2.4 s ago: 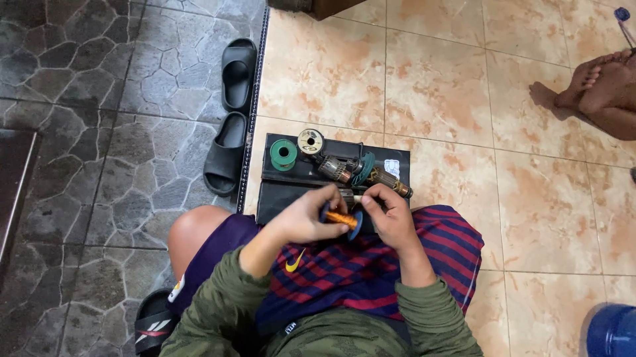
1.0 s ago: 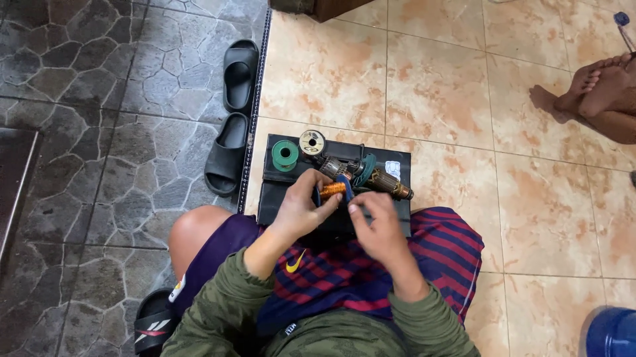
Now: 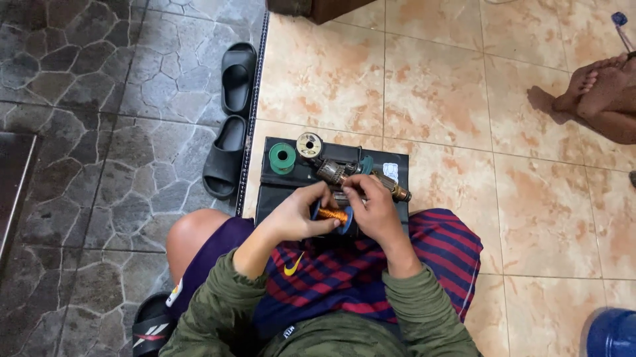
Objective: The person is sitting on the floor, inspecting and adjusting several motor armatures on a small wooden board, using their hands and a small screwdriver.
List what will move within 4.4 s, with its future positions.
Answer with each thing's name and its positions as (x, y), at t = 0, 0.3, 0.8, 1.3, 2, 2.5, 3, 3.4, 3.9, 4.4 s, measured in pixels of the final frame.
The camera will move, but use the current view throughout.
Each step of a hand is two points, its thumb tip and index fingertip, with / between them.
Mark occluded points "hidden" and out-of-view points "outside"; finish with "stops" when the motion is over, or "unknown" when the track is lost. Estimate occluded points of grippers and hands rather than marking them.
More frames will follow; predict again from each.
blue spool of copper wire: (333, 214) (330, 188) (328, 193) (332, 188) (332, 213) (326, 191) (324, 192) (329, 206) (325, 189) (325, 192)
left hand: (335, 226)/(318, 210) (337, 196)/(314, 194) (336, 197)/(312, 194) (339, 197)/(318, 197) (337, 224)/(317, 212) (335, 195)/(313, 192) (330, 196)/(310, 192) (330, 218)/(319, 205) (337, 194)/(309, 191) (337, 196)/(310, 193)
right hand: (346, 189)/(344, 187) (342, 211)/(347, 204) (354, 196)/(349, 193) (343, 214)/(353, 207) (349, 187)/(346, 186) (350, 208)/(348, 205) (353, 193)/(349, 191) (345, 191)/(345, 186) (342, 207)/(343, 204) (353, 205)/(352, 202)

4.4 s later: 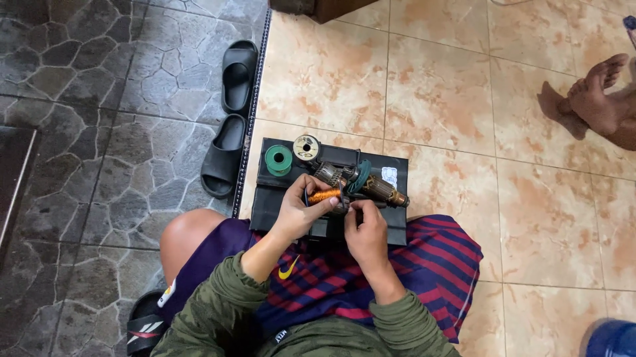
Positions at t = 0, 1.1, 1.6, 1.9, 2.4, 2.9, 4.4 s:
blue spool of copper wire: (324, 196) (325, 190) (330, 193) (325, 192) (311, 188) (329, 194) (335, 219)
left hand: (335, 201)/(309, 197) (336, 194)/(313, 195) (342, 198)/(317, 197) (338, 197)/(314, 196) (322, 187)/(299, 188) (335, 203)/(317, 202) (342, 229)/(324, 217)
right hand: (352, 210)/(351, 207) (355, 217)/(355, 215) (354, 216)/(357, 212) (358, 208)/(363, 204) (339, 195)/(338, 190) (343, 212)/(348, 205) (345, 196)/(343, 191)

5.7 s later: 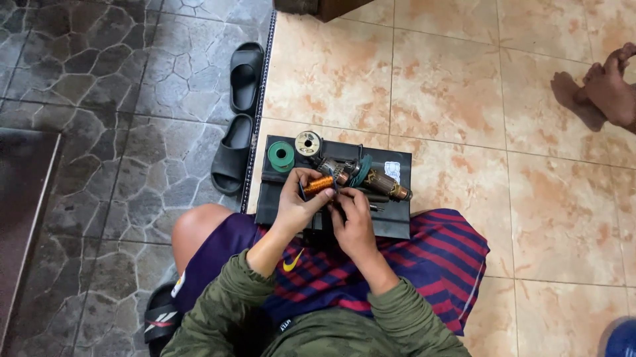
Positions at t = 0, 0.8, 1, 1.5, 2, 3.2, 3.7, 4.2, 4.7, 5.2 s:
blue spool of copper wire: (319, 184) (337, 223) (325, 201) (317, 186) (306, 185) (317, 185) (306, 179) (309, 182) (314, 188) (310, 190)
left hand: (331, 192)/(306, 190) (335, 234)/(322, 229) (324, 216)/(322, 217) (331, 190)/(302, 192) (321, 188)/(291, 190) (332, 189)/(301, 189) (320, 184)/(288, 185) (322, 186)/(292, 187) (326, 194)/(296, 190) (319, 193)/(291, 187)
right hand: (330, 206)/(332, 199) (339, 193)/(336, 191) (336, 196)/(333, 195) (341, 200)/(345, 204) (336, 201)/(329, 189) (348, 194)/(344, 191) (337, 215)/(341, 215) (346, 211)/(349, 212) (371, 199)/(365, 197) (365, 183)/(352, 184)

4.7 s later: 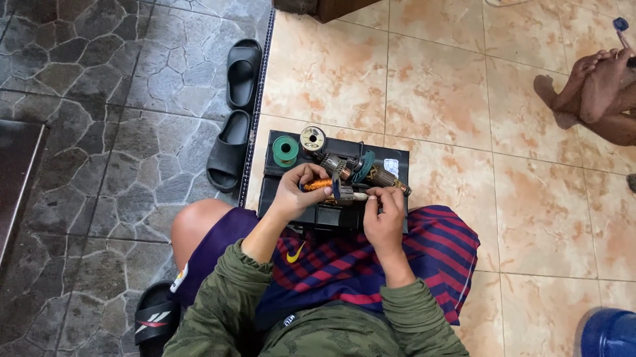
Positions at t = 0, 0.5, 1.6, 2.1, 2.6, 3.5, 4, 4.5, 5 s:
blue spool of copper wire: (319, 184) (315, 187) (315, 182) (315, 183) (316, 183) (310, 176) (312, 176) (315, 181) (316, 181)
left hand: (331, 191)/(300, 187) (324, 189)/(296, 183) (321, 185)/(294, 180) (322, 186)/(295, 181) (323, 184)/(297, 180) (305, 174)/(287, 173) (307, 176)/(288, 175) (313, 180)/(290, 176) (314, 180)/(291, 177)
right hand: (373, 197)/(368, 195) (369, 181)/(355, 182) (349, 196)/(347, 197) (342, 197)/(339, 200) (361, 199)/(356, 201) (413, 193)/(407, 193) (364, 203)/(365, 201) (347, 191)/(343, 193) (341, 188)/(336, 193)

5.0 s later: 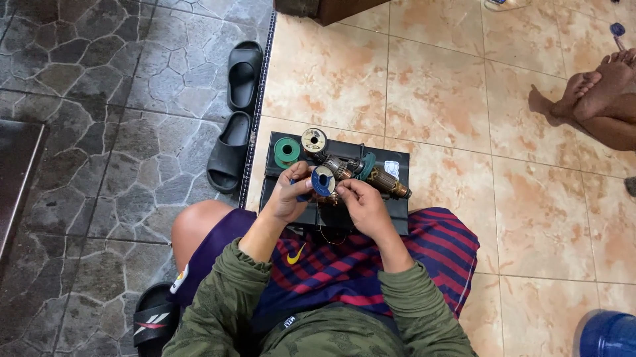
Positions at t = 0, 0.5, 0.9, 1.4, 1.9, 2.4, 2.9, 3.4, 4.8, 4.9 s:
blue spool of copper wire: (315, 181) (315, 182) (319, 183) (319, 181) (315, 177) (326, 199) (327, 198) (321, 193) stops
left hand: (314, 180)/(290, 177) (325, 188)/(294, 185) (330, 188)/(302, 190) (330, 187)/(303, 189) (326, 180)/(298, 185) (328, 199)/(305, 189) (328, 197)/(307, 189) (321, 191)/(300, 185) stops
right hand: (340, 188)/(335, 193) (353, 186)/(348, 189) (357, 181)/(347, 184) (361, 186)/(352, 188) (420, 189)/(417, 190) (364, 208)/(365, 202) (348, 209)/(344, 211) (335, 238)/(350, 195) (384, 191)/(380, 190) (379, 191)/(378, 188)

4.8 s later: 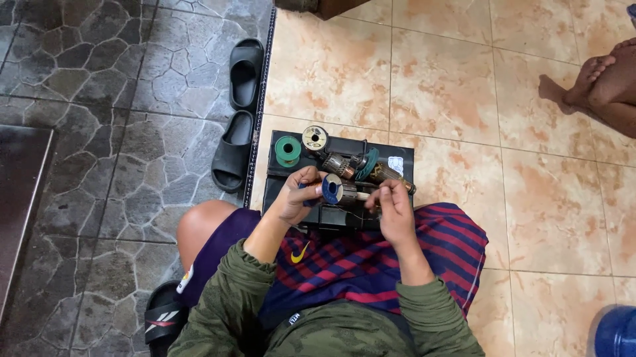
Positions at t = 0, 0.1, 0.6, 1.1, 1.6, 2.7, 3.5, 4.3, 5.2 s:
right hand: (387, 188)/(383, 187) (382, 188)/(381, 185) (360, 196)/(361, 191) (351, 194)/(349, 192) (403, 184)/(399, 184) (362, 195)/(361, 197) (358, 198)/(358, 200) (357, 185)/(352, 183) (361, 196)/(363, 185)

